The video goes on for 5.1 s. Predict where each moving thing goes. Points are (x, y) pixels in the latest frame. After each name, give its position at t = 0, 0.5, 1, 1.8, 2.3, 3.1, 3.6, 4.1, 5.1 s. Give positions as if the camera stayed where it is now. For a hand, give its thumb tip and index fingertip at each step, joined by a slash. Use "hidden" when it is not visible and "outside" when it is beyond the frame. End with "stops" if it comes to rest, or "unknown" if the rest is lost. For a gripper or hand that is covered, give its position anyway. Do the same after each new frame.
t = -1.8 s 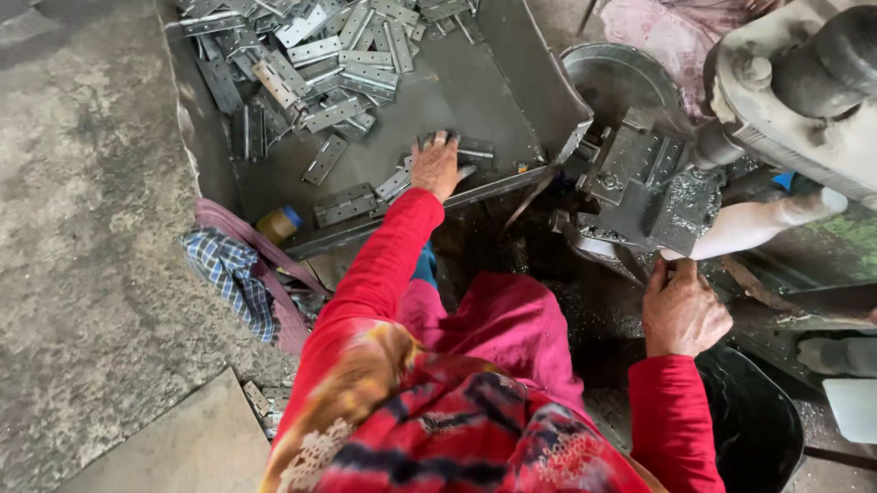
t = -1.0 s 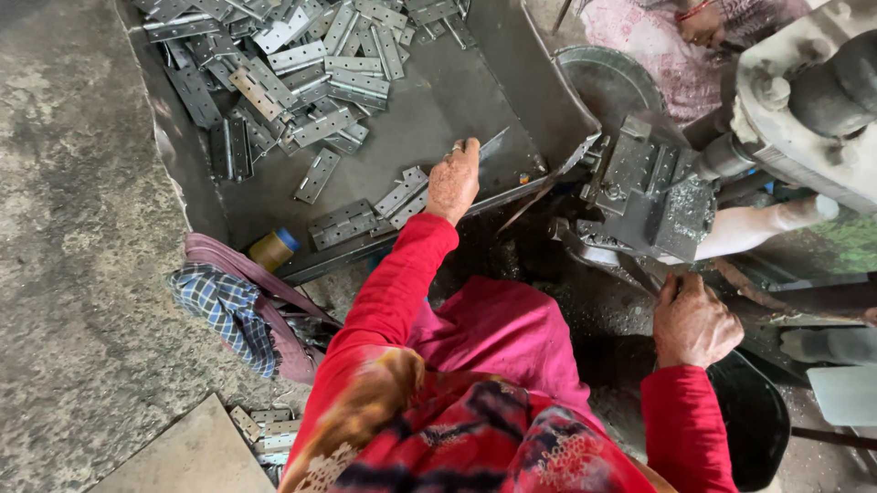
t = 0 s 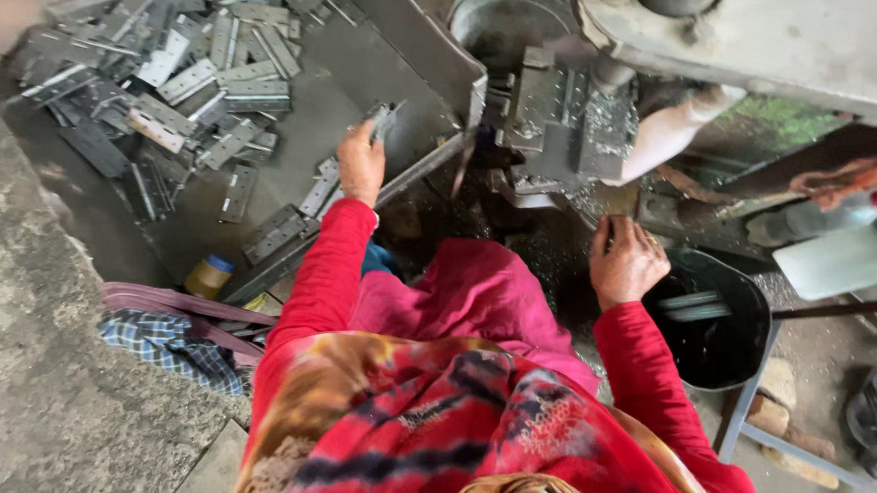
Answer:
steel hinge: (382, 119) (547, 141) (551, 127) (558, 132) (557, 128) (544, 133) (544, 105) (541, 99) (568, 116)
bent metal lever handle: (578, 208) (581, 223) (577, 219) (569, 225) (573, 222) (556, 235) (563, 227) (553, 236) (585, 228)
left hand: (382, 142)/(380, 122) (573, 180)/(584, 155) (559, 167)/(554, 154) (571, 171)/(559, 133) (568, 171)/(558, 138) (556, 164)/(549, 144) (554, 144)/(552, 132) (552, 134)/(554, 116) (585, 148)/(578, 137)
right hand: (608, 220)/(615, 227) (599, 232)/(607, 237) (580, 247)/(603, 245) (569, 253)/(596, 250) (571, 251)/(594, 251) (563, 264)/(582, 275) (564, 259)/(587, 270) (562, 263)/(582, 275) (606, 214)/(615, 222)

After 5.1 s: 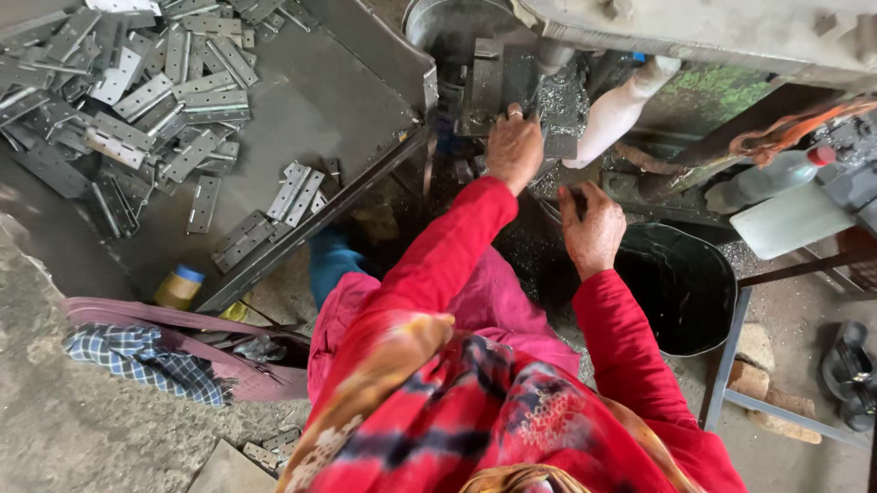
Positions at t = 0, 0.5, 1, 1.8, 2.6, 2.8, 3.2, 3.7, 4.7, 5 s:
steel hinge: (521, 104) (507, 123) (499, 118) (494, 115) hidden hidden hidden hidden hidden hidden
steel hinge: (295, 193) (295, 193) (295, 193) (295, 193) (295, 193) (299, 178) (292, 177) (486, 134) (496, 117) (497, 116)
bent metal lever handle: (544, 205) (534, 203) (521, 223) (519, 233) (531, 213) (524, 196) (510, 193) (517, 190) (521, 230) (524, 218)
left hand: (540, 133)/(533, 123) (519, 144)/(510, 121) (510, 151)/(504, 133) (505, 139)/(507, 112) (449, 176)/(451, 157) (310, 197)/(282, 178) (296, 199)/(277, 173) (479, 143)/(476, 130) (508, 146)/(501, 126) (505, 147)/(504, 134)
right hand: (562, 190)/(572, 197) (552, 189)/(566, 194) (524, 253)/(545, 257) (523, 261)/(545, 268) (541, 236)/(563, 226) (554, 192)/(571, 195) (540, 195)/(558, 194) (541, 197)/(557, 202) (522, 256)/(539, 268) (527, 249)/(551, 264)

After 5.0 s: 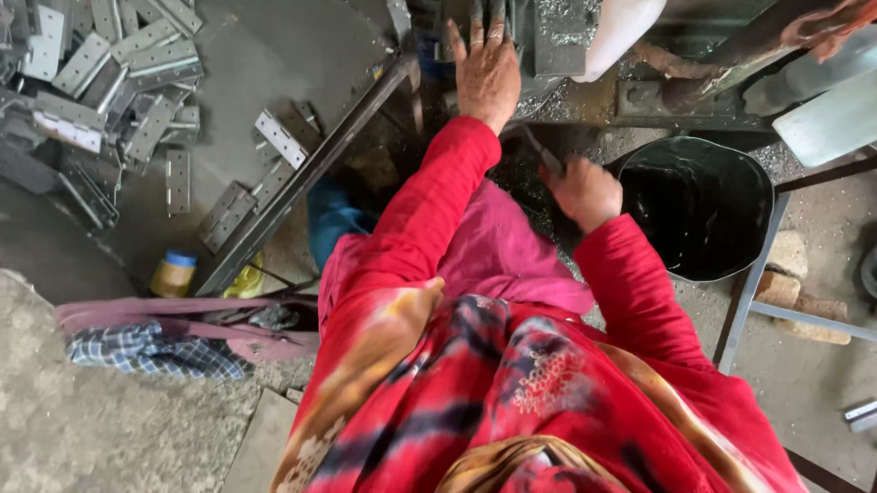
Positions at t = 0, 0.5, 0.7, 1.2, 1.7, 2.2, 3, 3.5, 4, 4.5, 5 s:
steel hinge: (493, 19) (486, 8) (487, 8) (481, 5) outside (504, 43) (495, 10) (487, 13) (484, 0) hidden hidden
steel hinge: (285, 137) (285, 137) (285, 137) (285, 137) (285, 137) (285, 137) (285, 137) (285, 137) (285, 137) (285, 137) (304, 122)
bent metal lever handle: (534, 142) (528, 162) (528, 155) (526, 157) (550, 126) (544, 122) (536, 136) (526, 156) (527, 166) (529, 136) (511, 121)
left hand: (507, 59)/(504, 41) (504, 42)/(497, 21) (500, 53)/(499, 19) (498, 35)/(494, 11) (533, 41)/(539, 6) (516, 81)/(508, 35) (512, 50)/(506, 45) (506, 40)/(499, 23) (500, 36)/(495, 10) (343, 104)/(330, 74) (311, 111)/(283, 107)
right hand: (540, 179)/(567, 193) (531, 190)/(551, 194) (531, 192)/(555, 197) (530, 187)/(556, 178) (558, 122)/(578, 122) (558, 121)/(580, 126) (540, 179)/(560, 173) (538, 179)/(563, 189) (530, 190)/(553, 197) (559, 130)/(585, 114) (542, 115)/(567, 121)

